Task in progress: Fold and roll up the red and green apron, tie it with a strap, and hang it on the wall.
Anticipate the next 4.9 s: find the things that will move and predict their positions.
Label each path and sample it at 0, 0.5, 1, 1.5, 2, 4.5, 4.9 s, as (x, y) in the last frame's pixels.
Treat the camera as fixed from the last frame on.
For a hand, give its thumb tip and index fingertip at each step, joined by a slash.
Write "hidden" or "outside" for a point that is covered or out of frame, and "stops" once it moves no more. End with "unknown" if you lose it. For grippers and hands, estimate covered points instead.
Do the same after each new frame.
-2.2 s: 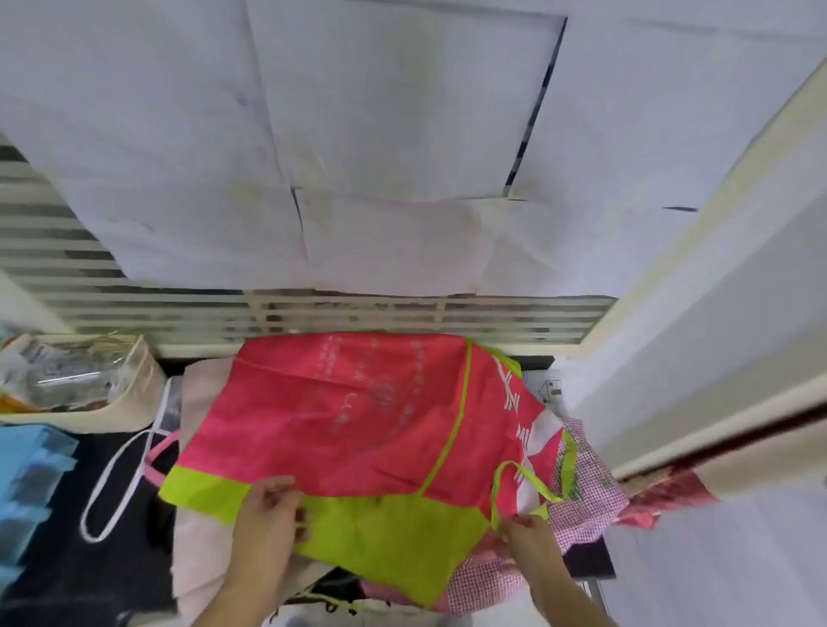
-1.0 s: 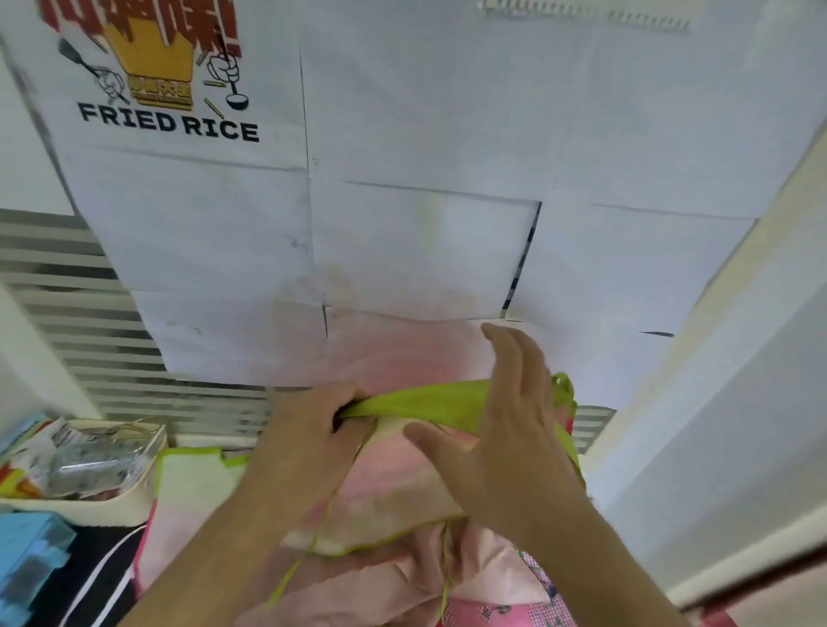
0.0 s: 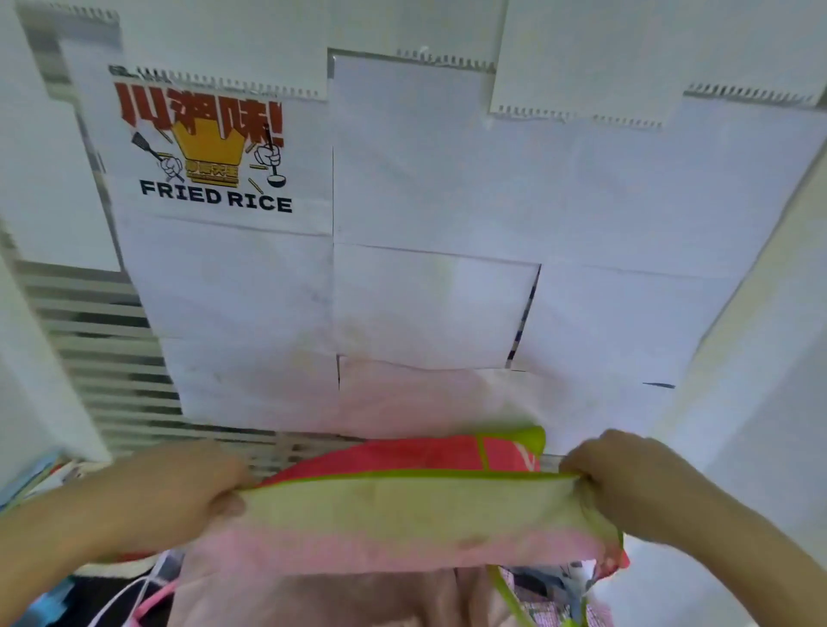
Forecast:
red and green apron: (413, 507) (390, 511) (408, 462) (448, 483) (463, 486) (415, 427) (409, 624)
left hand: (208, 436)/(203, 428) (427, 367)/(410, 389) (389, 313)/(416, 330) (406, 365)/(418, 328) (350, 370)/(349, 395) (250, 439)/(236, 423) outside
right hand: (587, 481)/(558, 477) (464, 335)/(435, 289) (469, 395)/(465, 391) (493, 357)/(484, 375) (505, 355)/(499, 374) unknown

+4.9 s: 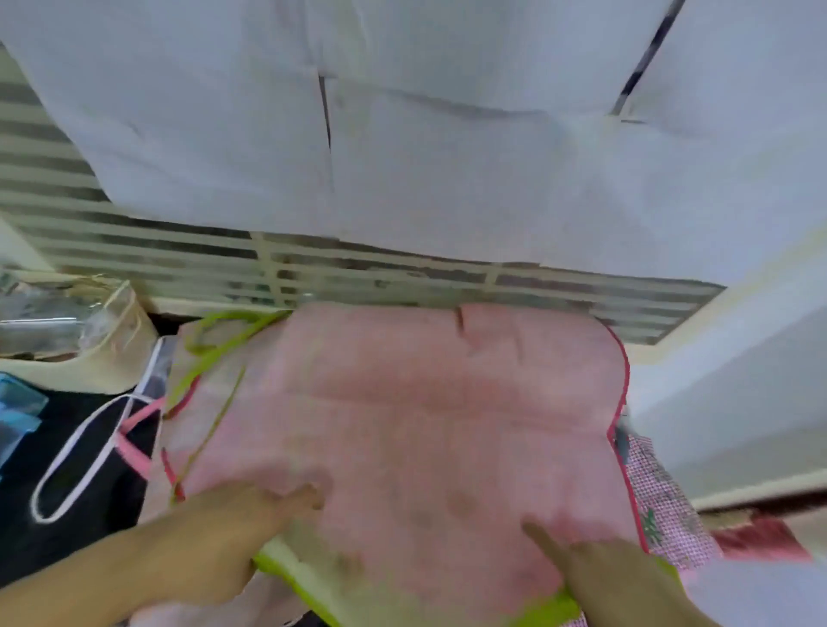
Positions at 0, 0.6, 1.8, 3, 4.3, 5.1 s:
red and green apron: (433, 452) (411, 491) (415, 539) (377, 481) (348, 481) (348, 465)
left hand: outside (315, 552)/(339, 508) (278, 507)/(286, 466) (349, 473)/(350, 416) (325, 463)/(334, 432) (306, 414)/(293, 397)

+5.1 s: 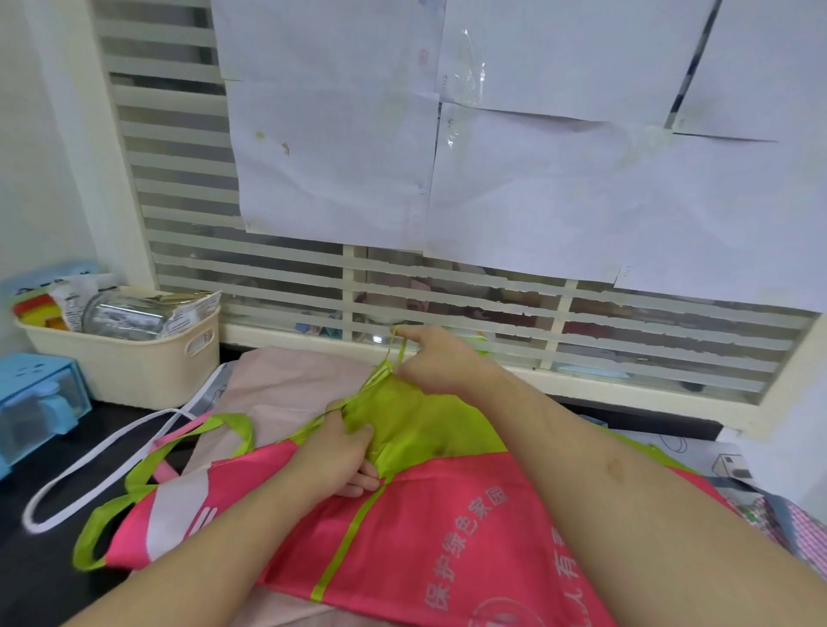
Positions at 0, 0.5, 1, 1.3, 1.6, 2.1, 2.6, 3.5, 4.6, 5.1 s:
red and green apron: (413, 504) (408, 526) (417, 544) (421, 540) (432, 538) (463, 533) (481, 530) (427, 526) (419, 537) (413, 552)
left hand: (370, 429)/(355, 413) (357, 427)/(348, 455) (321, 410)/(325, 421) (396, 486)/(379, 464) (396, 491)/(384, 460) (390, 499)/(370, 466) (521, 574)/(511, 498) (275, 448)/(274, 430) (203, 562)/(179, 536) (181, 509)/(191, 475)
right hand: (412, 367)/(395, 329) (422, 384)/(418, 368) (399, 491)/(412, 460) (400, 357)/(400, 358) (444, 389)/(438, 378) (636, 540)/(631, 495) (726, 518)/(723, 494) (499, 598)/(492, 538) (497, 607)/(488, 542) (501, 623)/(485, 528)

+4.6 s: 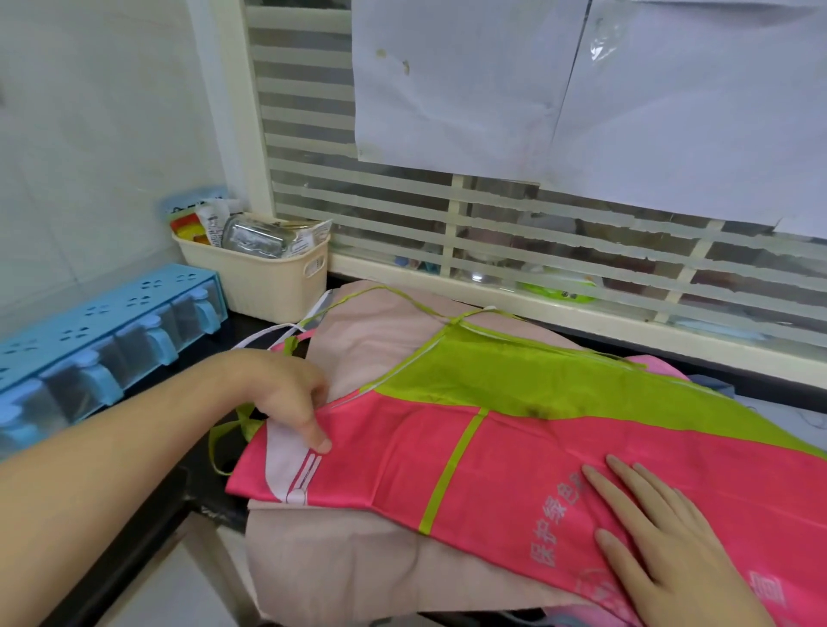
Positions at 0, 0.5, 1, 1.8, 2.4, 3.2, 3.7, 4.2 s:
red and green apron: (523, 459) (519, 470) (536, 467) (595, 461) (561, 423) (569, 418) (554, 418) (557, 421)
left hand: (331, 447)/(309, 425) (309, 403)/(316, 378) (570, 603)/(561, 517) (347, 396)/(360, 407) (486, 356)/(483, 337) (459, 384)/(447, 375) (450, 379)/(451, 373) (453, 376)/(453, 369)
right hand: (601, 533)/(589, 478) (612, 544)/(594, 462) (590, 587)/(551, 512) outside outside (520, 377)/(509, 370) (457, 324)/(457, 331) (565, 524)/(542, 502)

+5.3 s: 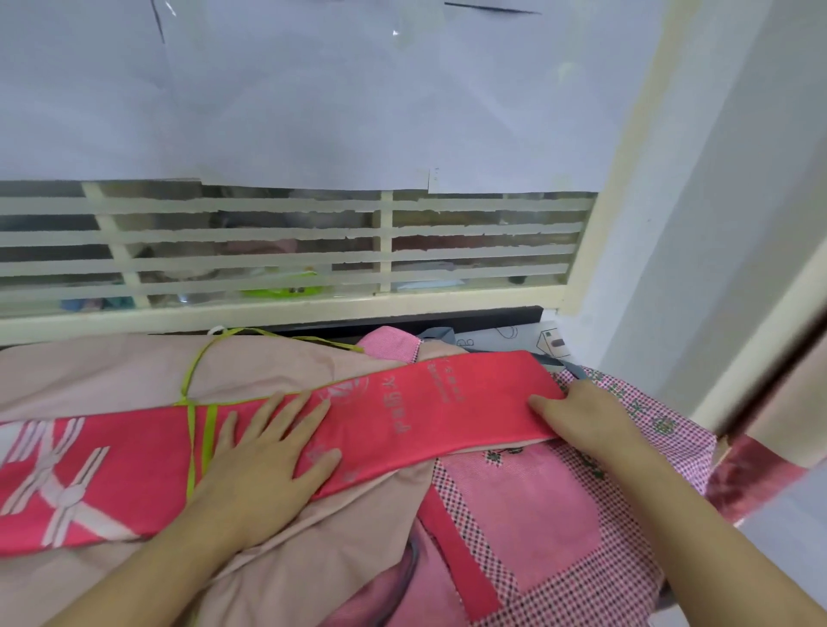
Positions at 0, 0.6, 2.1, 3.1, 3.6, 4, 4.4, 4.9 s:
red and green apron: (304, 446) (289, 445) (194, 472) (189, 478) (226, 464) (293, 463) (299, 455) (214, 484)
left hand: (333, 452)/(328, 394) (335, 453)/(325, 396) (12, 504)/outside (177, 494)/(189, 436) (263, 484)/(251, 420) (362, 526)/(337, 417) (325, 475)/(312, 431) (199, 463)/(217, 444)
right hand: (537, 399)/(559, 421) (490, 403)/(493, 412) (346, 496)/(326, 446) (317, 461)/(347, 418) (371, 401)/(378, 422) (398, 447)/(396, 444) (382, 446)/(387, 456) (253, 552)/(229, 457)

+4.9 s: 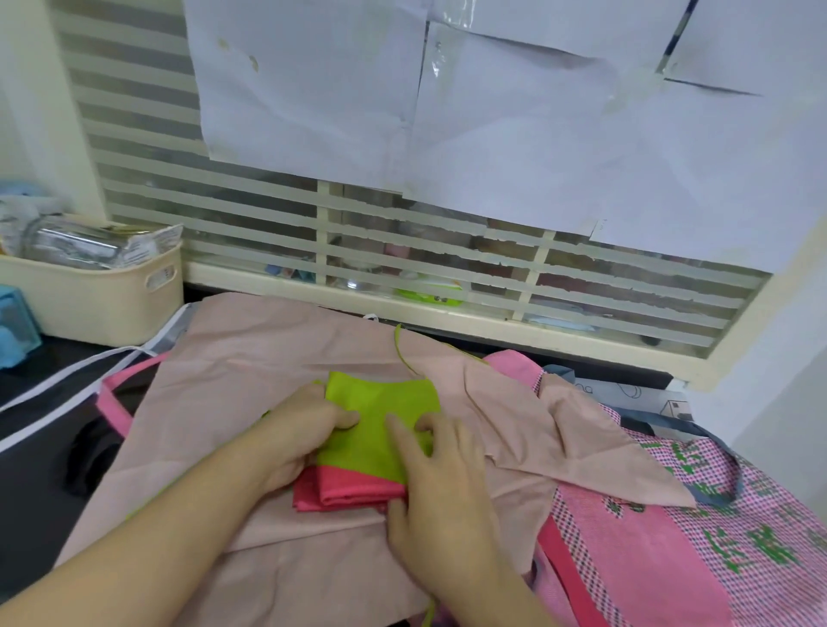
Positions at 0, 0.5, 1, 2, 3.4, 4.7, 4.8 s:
red and green apron: (371, 442) (373, 446) (366, 449) (367, 455) (373, 448) (329, 451) (328, 455)
left hand: (359, 421)/(371, 411) (357, 427)/(375, 367) (398, 463)/(396, 407) (368, 494)/(362, 418) (413, 462)/(415, 413) (328, 432)/(312, 389) (334, 441)/(323, 410)
right hand: (399, 510)/(391, 424) (418, 498)/(405, 453) (400, 474)/(415, 421) (429, 490)/(431, 432) (423, 446)/(443, 434) (334, 529)/(324, 466) (336, 527)/(332, 472)

